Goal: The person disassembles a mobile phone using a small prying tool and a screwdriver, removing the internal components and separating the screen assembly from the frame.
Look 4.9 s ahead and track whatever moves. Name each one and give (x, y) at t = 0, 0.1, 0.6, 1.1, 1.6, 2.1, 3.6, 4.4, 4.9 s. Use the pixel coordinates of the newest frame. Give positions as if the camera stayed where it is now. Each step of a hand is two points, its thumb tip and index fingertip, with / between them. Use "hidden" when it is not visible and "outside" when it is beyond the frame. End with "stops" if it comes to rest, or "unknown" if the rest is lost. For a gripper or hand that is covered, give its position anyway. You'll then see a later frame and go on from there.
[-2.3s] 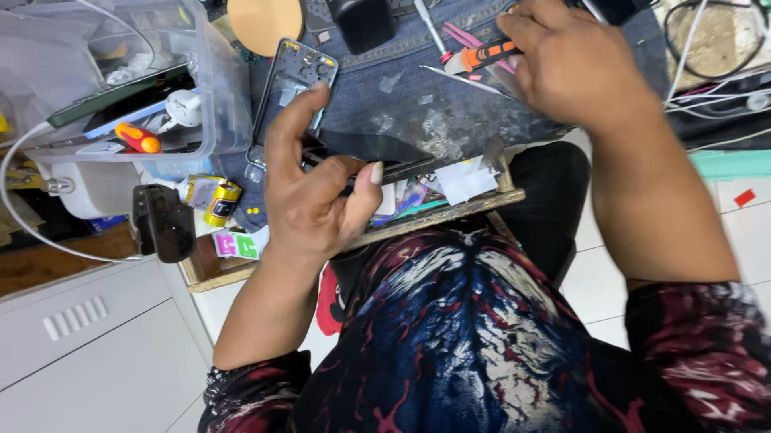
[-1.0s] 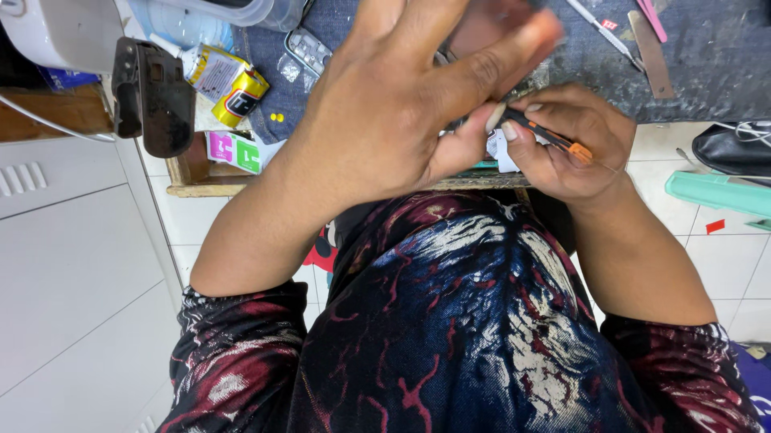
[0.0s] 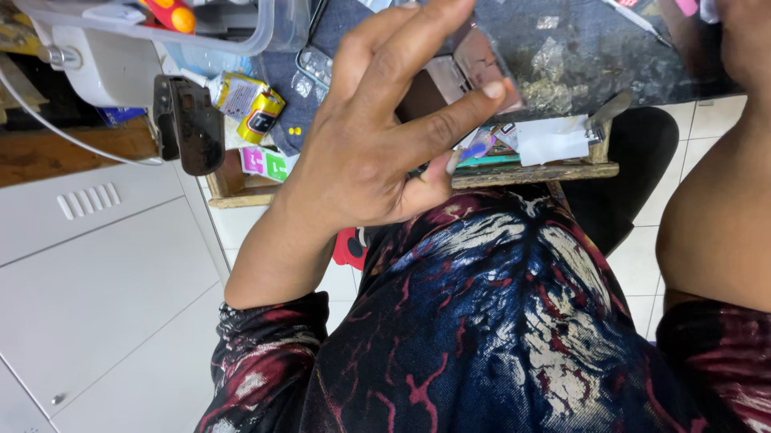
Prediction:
phone body with silver midframe: (436, 87) (444, 96) (431, 104) (435, 134) (410, 133) (403, 139) (475, 127) (466, 133) (463, 127)
copper-backed phone screen: (484, 66) (491, 76) (505, 94) (607, 129) (657, 118) (670, 115) (516, 113) (569, 186) (561, 168)
orange and black utility knife: (632, 26) (645, 13) outside stops
left hand: (451, 153)/(505, 94) (454, 156)/(512, 101) (457, 170)/outside (460, 197)/(446, 61) (439, 207)/(399, 66) (434, 216)/(389, 66) (470, 170)/(487, 73) (459, 171)/(477, 93) (450, 165)/(481, 93)
right hand: (635, 89)/(674, 28) (605, 106)/(639, 27) (483, 142)/(490, 34) (505, 160)/(542, 56) (527, 157)/(609, 33) (546, 163)/(641, 30) (491, 148)/(494, 52) (511, 135)/(485, 81) (520, 124)/(489, 82)

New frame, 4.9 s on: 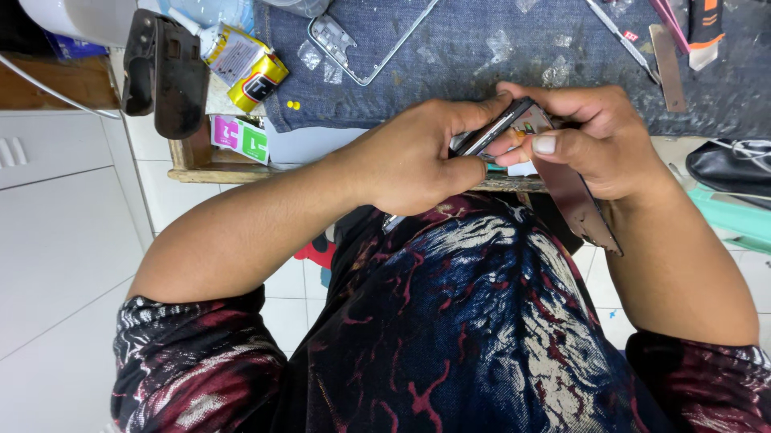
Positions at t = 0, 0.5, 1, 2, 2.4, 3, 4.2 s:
phone body with silver midframe: (487, 133) (484, 134) (482, 133) (449, 77) (451, 57) (456, 77) (507, 42)
copper-backed phone screen: (569, 186) (569, 187) (574, 184) (587, 154) (578, 137) outside outside
left hand: (471, 169)/(505, 104) (472, 168)/(514, 124) (467, 168)/(515, 127) (444, 71)/(473, 29) (452, 45)/outside (463, 67)/outside (511, 16)/outside
right hand: (539, 139)/(508, 96) (541, 144)/(508, 95) (547, 147)/(509, 97) (623, 89)/(566, 41) (620, 57)/(600, 42) outside (550, 81)/outside

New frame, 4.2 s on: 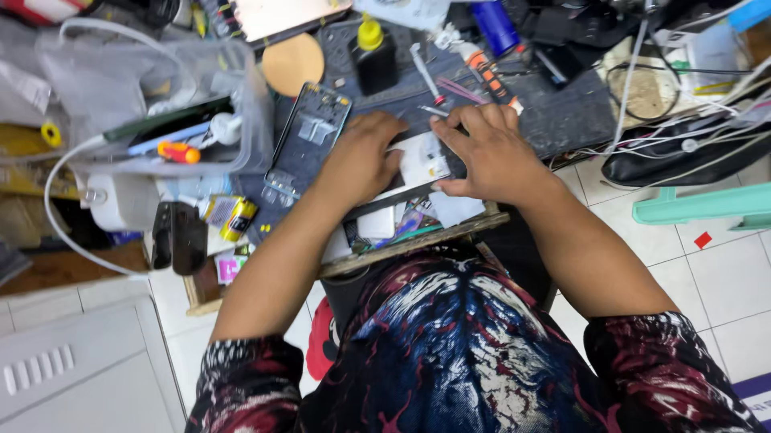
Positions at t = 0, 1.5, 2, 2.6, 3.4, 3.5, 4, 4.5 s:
phone body with silver midframe: (404, 168) (383, 179) (389, 172) (394, 176) (388, 177) (387, 176) (391, 182) (392, 183)
blue electric screwdriver tool: (495, 26) (524, 235) (510, 256) (505, 234) (496, 236) (489, 235) (467, 245) (448, 249)
left hand: (398, 156)/(403, 128) (360, 227)/(343, 156) (364, 219)/(343, 167) (364, 222)/(348, 179) (361, 225)/(342, 175) (363, 223)/(341, 175) (362, 224)/(348, 178) (361, 223)/(350, 182)
right hand: (446, 179)/(444, 120) (541, 213)/(512, 210) (510, 242)/(498, 230) (506, 241)/(504, 222) (497, 241)/(497, 222) (493, 241)/(493, 220) (470, 251)/(472, 229) (451, 256)/(453, 233)

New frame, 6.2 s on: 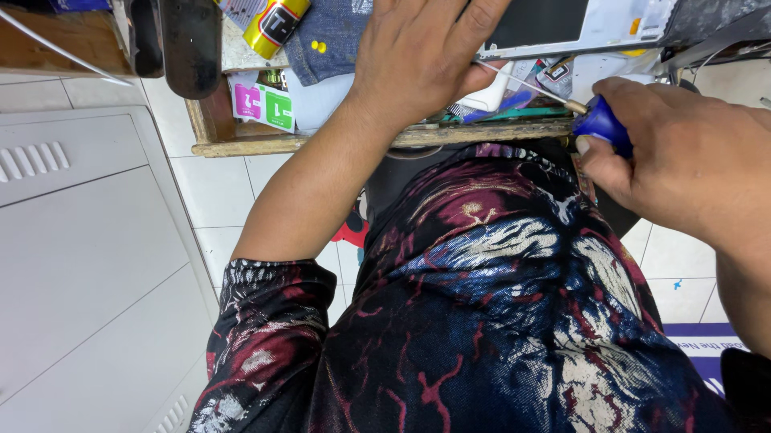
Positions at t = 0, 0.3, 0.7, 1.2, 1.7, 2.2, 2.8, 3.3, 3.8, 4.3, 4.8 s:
phone body with silver midframe: (576, 22) (580, 16) outside outside outside outside (577, 6) (573, 9) (570, 13) (571, 9) outside
blue electric screwdriver tool: (605, 126) (613, 135) (738, 68) (642, 16) (634, 9) (634, 12) (723, 7) (718, 8) (717, 7) (719, 2) (759, 3)
left hand: (489, 69)/outside (505, 75)/outside (490, 110)/(519, 65) (532, 99)/(551, 46) (535, 97)/(551, 42) (529, 101)/(547, 41) (524, 72)/(561, 3) (555, 82)/(591, 14) (551, 78)/(586, 20) (547, 69)/(585, 10) (549, 76)/(573, 14)
right hand: (582, 136)/(607, 83) (587, 153)/(607, 91) (697, 80)/(741, 39) (618, 36)/outside (608, 30)/outside (610, 32)/outside (701, 37)/outside (701, 34)/outside (706, 34)/outside (711, 29)/outside (729, 39)/outside

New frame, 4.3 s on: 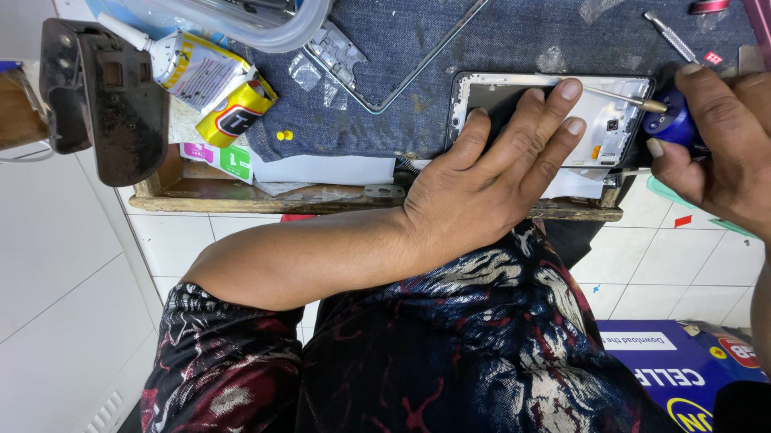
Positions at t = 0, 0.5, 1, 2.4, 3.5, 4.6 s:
phone body with silver midframe: (552, 119) (563, 120) (539, 193) (525, 184) (524, 181) (521, 179)
blue electric screwdriver tool: (672, 117) (704, 122) (710, 165) (634, 145) (654, 158) (671, 171)
left hand: (523, 160)/(563, 117) (527, 178)/(554, 128) (488, 212)/(511, 187) (475, 206)/(504, 186) (474, 201)/(496, 181) (469, 197)/(492, 175)
right hand: (663, 135)/(686, 70) (676, 146)/(712, 81) (670, 179)/(702, 119) (621, 166)/(636, 99) (637, 181)/(657, 112) (658, 194)/(671, 128)

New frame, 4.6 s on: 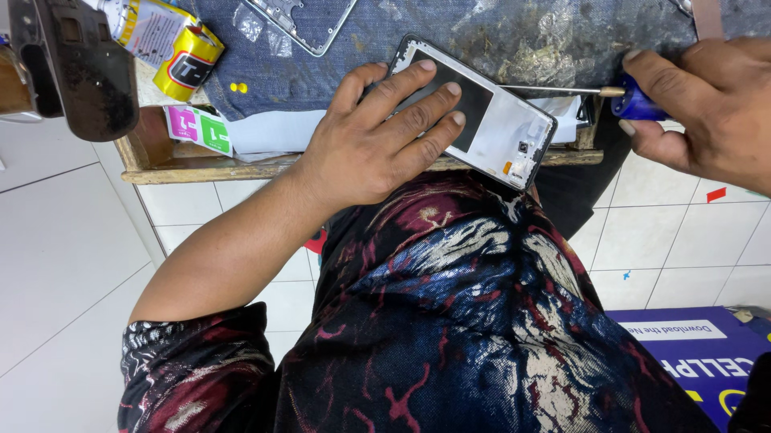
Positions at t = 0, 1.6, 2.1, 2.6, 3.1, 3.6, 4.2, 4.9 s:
phone body with silver midframe: (473, 113) (466, 110) (457, 111) (461, 68) (470, 51) (465, 64) (464, 62) (470, 59)
blue electric screwdriver tool: (638, 100) (672, 128) (750, 117) (765, 83) outside outside stops
pink tweezers: outside outside outside outside outside (590, 46) (593, 34) (581, 28)
left hand: (434, 145)/(452, 119) (422, 136)/(448, 113) (411, 141)/(435, 113) (425, 94)/(446, 73) (438, 100)/(458, 65) (497, 128)/(527, 77) stops
right hand: (634, 130)/(635, 58) (654, 151)/(660, 92) (718, 128)/(734, 72) unknown

